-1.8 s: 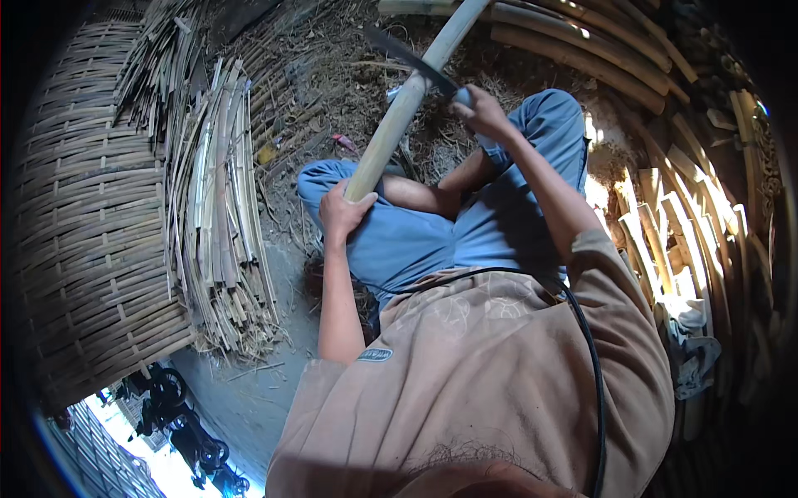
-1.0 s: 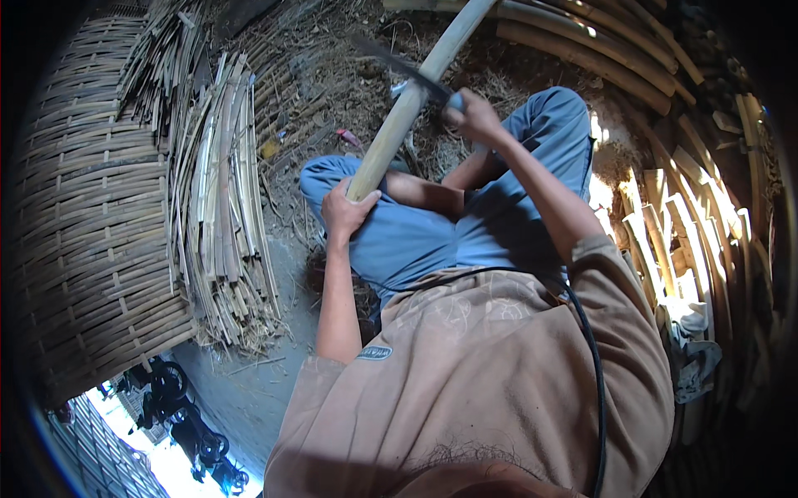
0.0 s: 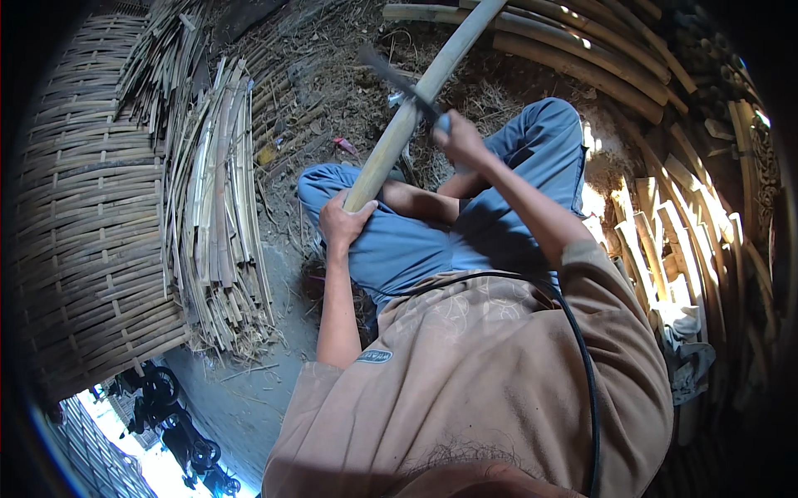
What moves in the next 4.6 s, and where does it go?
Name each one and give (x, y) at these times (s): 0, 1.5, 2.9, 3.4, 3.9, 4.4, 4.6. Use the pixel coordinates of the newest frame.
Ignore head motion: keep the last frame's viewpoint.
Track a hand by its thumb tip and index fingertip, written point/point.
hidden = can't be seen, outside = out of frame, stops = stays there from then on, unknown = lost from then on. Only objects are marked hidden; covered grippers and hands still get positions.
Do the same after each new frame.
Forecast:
pale bamboo pole: (419, 98) (431, 98) (437, 98) (427, 107) (423, 106) (423, 102) (440, 89)
machete with light blue handle: (414, 96) (425, 78) (437, 73) (421, 100) (424, 95) (403, 122) (446, 67)
right hand: (437, 132)/(447, 125) (445, 114)/(454, 109) (452, 111)/(463, 106) (447, 143)/(453, 134) (449, 135)/(458, 125) (445, 158)/(447, 151) (458, 110)/(464, 106)

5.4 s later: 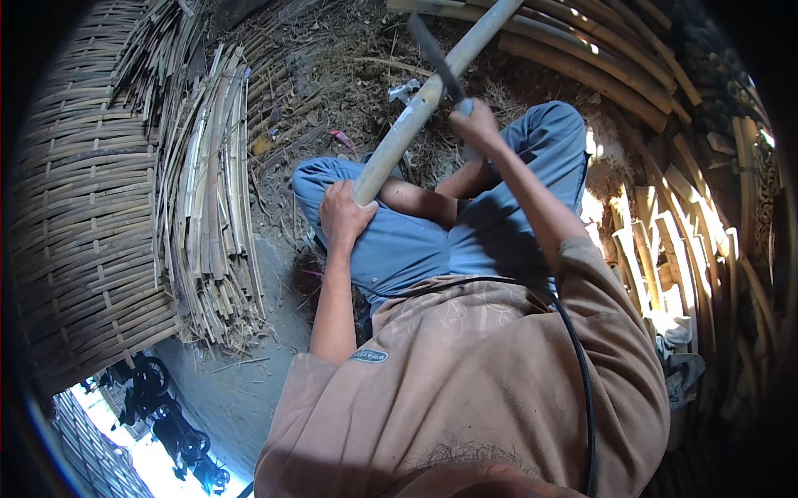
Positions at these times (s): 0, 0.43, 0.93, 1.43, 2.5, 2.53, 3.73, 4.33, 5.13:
pale bamboo pole: (431, 91) (429, 91) (427, 100) (428, 97) (429, 101) (424, 103) (430, 100) (418, 110) (418, 110)
machete with light blue handle: (444, 72) (426, 80) (425, 95) (428, 93) (421, 104) (409, 111) (426, 93) (422, 113) (416, 110)
right hand: (454, 117)/(459, 115) (446, 127)/(453, 120) (452, 135)/(460, 127) (457, 134)/(464, 128) (448, 141)/(455, 134) (448, 144)/(454, 137) (450, 140)/(457, 136) (469, 145)/(474, 138) (465, 139)/(468, 128)

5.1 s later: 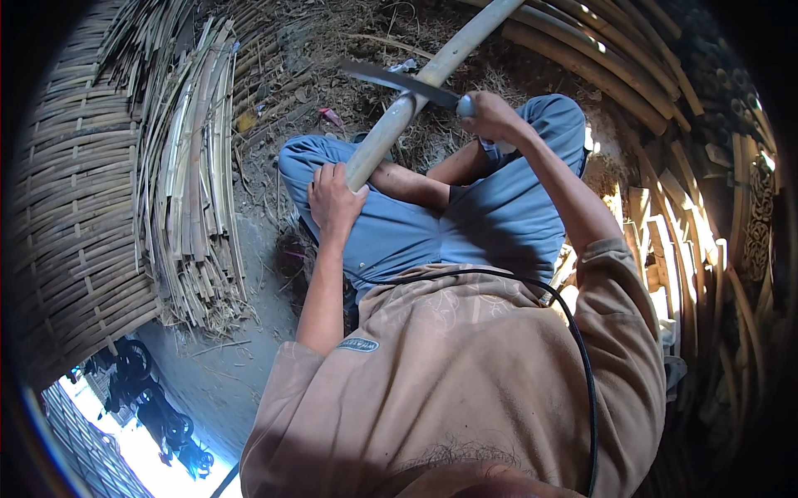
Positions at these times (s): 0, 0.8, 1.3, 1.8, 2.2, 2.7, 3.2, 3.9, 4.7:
pale bamboo pole: (420, 90) (440, 74) (444, 74) (433, 81) (437, 80) (440, 77) (429, 91) (446, 78) (429, 72)
machete with light blue handle: (418, 88) (453, 57) (444, 60) (429, 72) (432, 75) (455, 57) (411, 99) (467, 55) (453, 49)
left hand: (365, 186)/(350, 172) (367, 186)/(353, 171) (369, 185)/(353, 171) (366, 184)/(349, 175) (368, 184)/(352, 175) (369, 184)/(353, 176) (369, 187)/(353, 179) (374, 188)/(354, 175) (358, 174)/(341, 157)
right hand: (467, 124)/(471, 112) (483, 100)/(490, 95) (472, 101)/(478, 94) (474, 109)/(479, 103) (468, 118)/(474, 112) (470, 109)/(476, 104) (460, 127)/(463, 121) (488, 100)/(495, 99) (468, 101)/(474, 98)

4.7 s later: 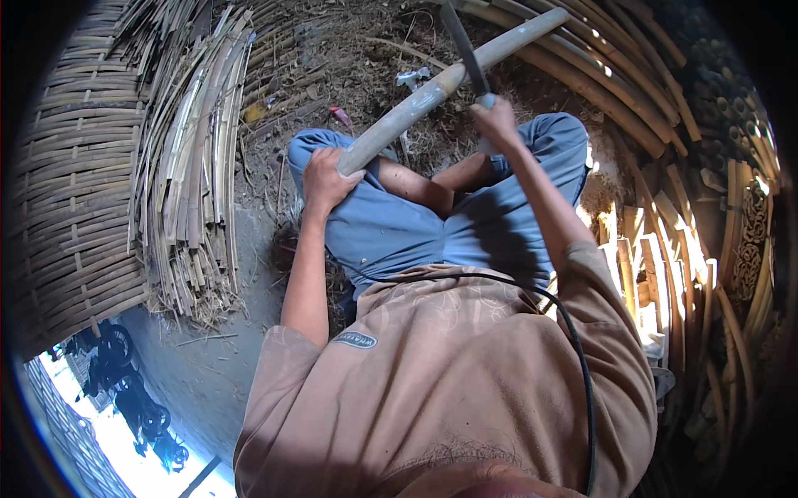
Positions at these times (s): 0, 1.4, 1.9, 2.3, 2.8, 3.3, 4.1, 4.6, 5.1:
pale bamboo pole: (448, 81) (451, 86) (462, 85) (464, 86) (457, 86) (461, 85) (462, 88) (454, 93) (453, 93)
machete with light blue handle: (471, 62) (452, 73) (484, 66) (471, 74) (449, 84) (473, 67) (481, 67) (435, 100) (432, 100)
right hand: (481, 112)/(486, 111) (475, 119)/(479, 116) (481, 115)/(487, 116) (478, 119)/(483, 119) (468, 131)/(474, 126) (473, 116)/(478, 114) (482, 115)/(486, 115) (467, 140)/(470, 140) (467, 140)/(470, 137)

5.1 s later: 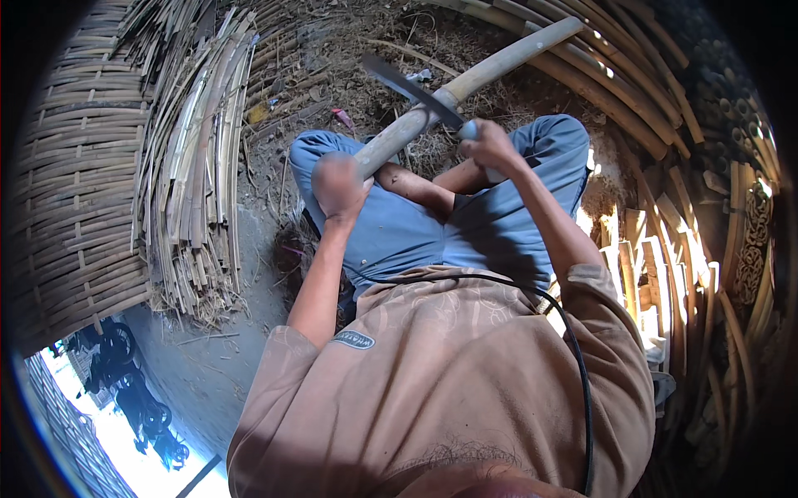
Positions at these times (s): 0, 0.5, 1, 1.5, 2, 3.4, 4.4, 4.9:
machete with light blue handle: (430, 102) (481, 63) (475, 75) (437, 103) (426, 113) (463, 84) (441, 107) (454, 99)
right hand: (465, 142)/(468, 139) (487, 115)/(492, 116) (482, 124)/(488, 124) (473, 139)/(477, 134) (464, 156)/(470, 150) (486, 131)/(490, 128) (477, 149)/(482, 143) (485, 143)/(492, 138)

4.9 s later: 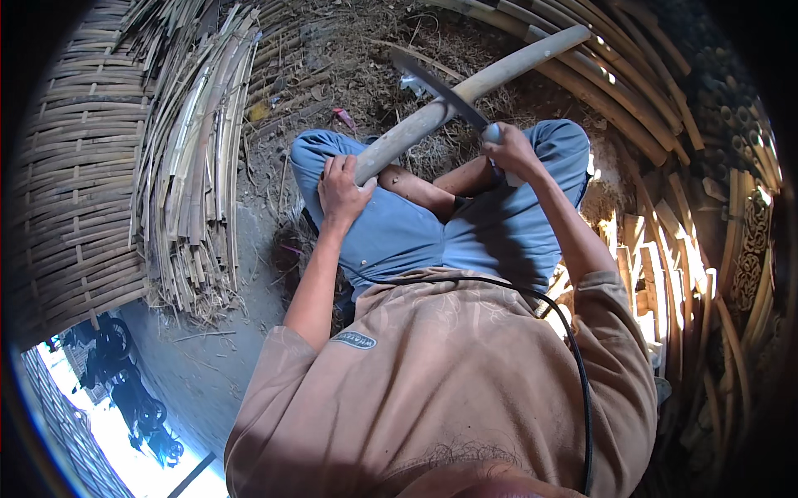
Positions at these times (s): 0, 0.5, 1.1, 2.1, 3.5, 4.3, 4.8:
machete with light blue handle: (455, 101) (476, 86) (481, 82) (482, 81) (484, 82) (472, 87) (469, 72)
left hand: (374, 181)/(360, 164) (376, 181)/(361, 163) (377, 172)/(360, 156) (444, 125)/(436, 81) (400, 123)/(386, 127) (417, 152)/(405, 132) (407, 148)/(393, 130)
right hand: (485, 146)/(492, 141) (490, 141)/(498, 135) (493, 143)/(499, 142) (490, 140)/(497, 136) (493, 135)/(498, 129) (502, 130)/(503, 121) (491, 126)/(497, 116)

